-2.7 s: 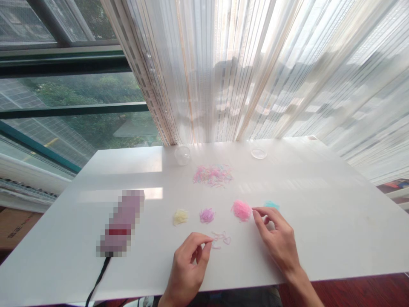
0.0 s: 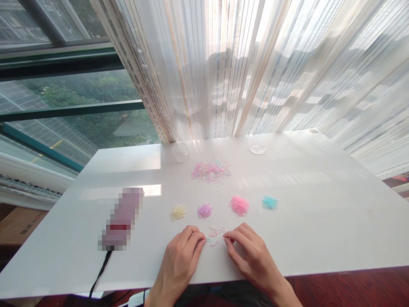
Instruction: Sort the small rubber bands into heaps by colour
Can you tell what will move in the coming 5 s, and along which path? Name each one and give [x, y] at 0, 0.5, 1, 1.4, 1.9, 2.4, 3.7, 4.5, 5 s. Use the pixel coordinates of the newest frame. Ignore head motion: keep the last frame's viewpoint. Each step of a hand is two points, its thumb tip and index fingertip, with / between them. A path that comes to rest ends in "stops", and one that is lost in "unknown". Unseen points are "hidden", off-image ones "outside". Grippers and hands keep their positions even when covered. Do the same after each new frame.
turquoise rubber band: [212, 242] [216, 243] [220, 244] [238, 235] [278, 200] [271, 203] hidden hidden hidden
turquoise rubber band: hidden hidden hidden hidden hidden hidden [220, 243] [244, 229] [272, 199]
left hand: [201, 238]/[204, 242] [212, 243]/[216, 246] [215, 246]/[218, 246] [215, 246]/[217, 246] [214, 246]/[216, 247] [214, 246]/[217, 248] [215, 245]/[218, 245] [214, 246]/[217, 245] [212, 246]/[216, 246]
right hand: [229, 239]/[223, 242] [225, 248]/[220, 241] [226, 246]/[221, 247] [239, 236]/[238, 241] [279, 200]/[278, 203] [273, 204]/[273, 203] [227, 243]/[222, 244] [248, 230]/[246, 232] [273, 199]/[274, 200]

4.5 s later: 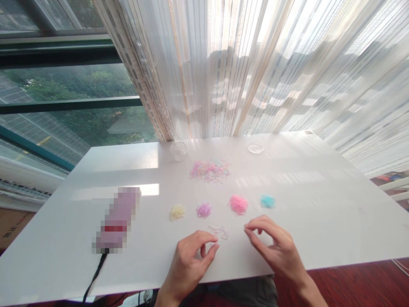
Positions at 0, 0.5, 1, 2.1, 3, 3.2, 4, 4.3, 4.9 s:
turquoise rubber band: [244, 228] [270, 198] hidden hidden hidden hidden hidden hidden hidden
left hand: [214, 245]/[217, 244] [212, 245]/[216, 245] [207, 240]/[212, 240] [212, 241]/[215, 243] stops
right hand: [248, 228]/[246, 230] [271, 197]/[272, 199] [275, 203]/[273, 203] [223, 241]/[218, 240] stops

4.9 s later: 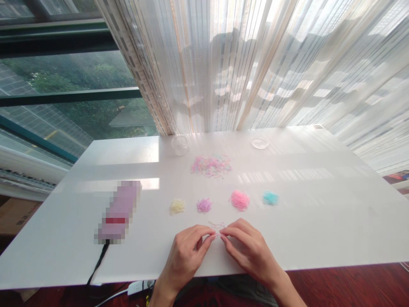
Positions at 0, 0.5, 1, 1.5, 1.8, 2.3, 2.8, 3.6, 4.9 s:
pink rubber band: [218, 234] [218, 234] [219, 234] [245, 199] [246, 200] hidden hidden hidden hidden
right hand: [226, 237]/[219, 235] [225, 239]/[219, 236] [226, 235]/[220, 236] [249, 201]/[247, 202] [250, 203]/[247, 203] [229, 234]/[221, 232] [228, 235]/[221, 233] [220, 237]/[213, 235] [222, 235]/[216, 236]

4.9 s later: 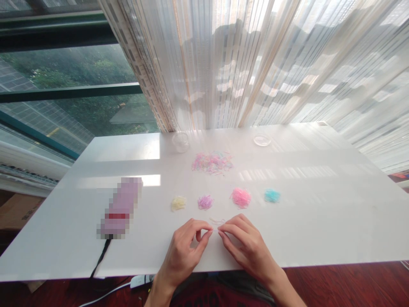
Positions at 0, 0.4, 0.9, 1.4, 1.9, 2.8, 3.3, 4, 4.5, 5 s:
purple rubber band: [215, 229] [215, 230] [215, 230] [201, 206] [207, 201] hidden hidden hidden hidden hidden
left hand: [208, 232]/[211, 231] [208, 232]/[211, 232] [208, 232]/[211, 232] [199, 210]/[198, 208] [204, 203]/[203, 201] [211, 222]/[215, 223] [215, 229]/[216, 231] [211, 227]/[215, 227] [214, 229]/[217, 230] [205, 227]/[208, 230]
right hand: [223, 231]/[217, 233] [224, 231]/[217, 233] [224, 232]/[218, 235] [229, 228]/[222, 227] [231, 227]/[224, 229] [224, 225]/[221, 219] [223, 231]/[217, 228] [225, 227]/[220, 228] [223, 230]/[217, 229] [226, 228]/[221, 230]

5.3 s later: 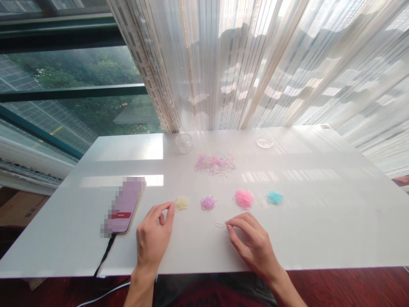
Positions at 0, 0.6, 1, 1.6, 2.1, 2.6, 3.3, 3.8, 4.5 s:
pink rubber band: [220, 225] [220, 225] [221, 225] [221, 226] [221, 225] [222, 225] [252, 201] [251, 187] [247, 184]
left hand: [172, 206]/[173, 208] [189, 218]/[191, 212] [215, 225]/[218, 225] [216, 228]/[219, 230] [214, 227]/[217, 229] [214, 228]/[217, 229] [212, 225]/[215, 219] [213, 226]/[217, 224] [214, 225]/[218, 225]
right hand: [231, 226]/[226, 229] [234, 223]/[226, 222] [238, 220]/[230, 220] [227, 228]/[222, 224] [228, 228]/[223, 226] [229, 227]/[225, 229] [254, 203]/[254, 207] [253, 187]/[252, 192] [261, 191]/[246, 186]

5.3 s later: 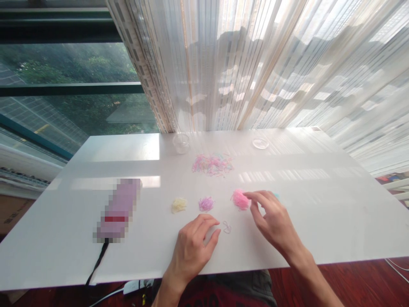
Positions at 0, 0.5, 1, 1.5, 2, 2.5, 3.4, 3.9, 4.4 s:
right hand: [252, 203]/[240, 197] [229, 226]/[226, 229] [229, 228]/[226, 230] [230, 227]/[227, 227] [230, 227]/[225, 226] [229, 228]/[225, 229] [230, 228]/[226, 230] stops

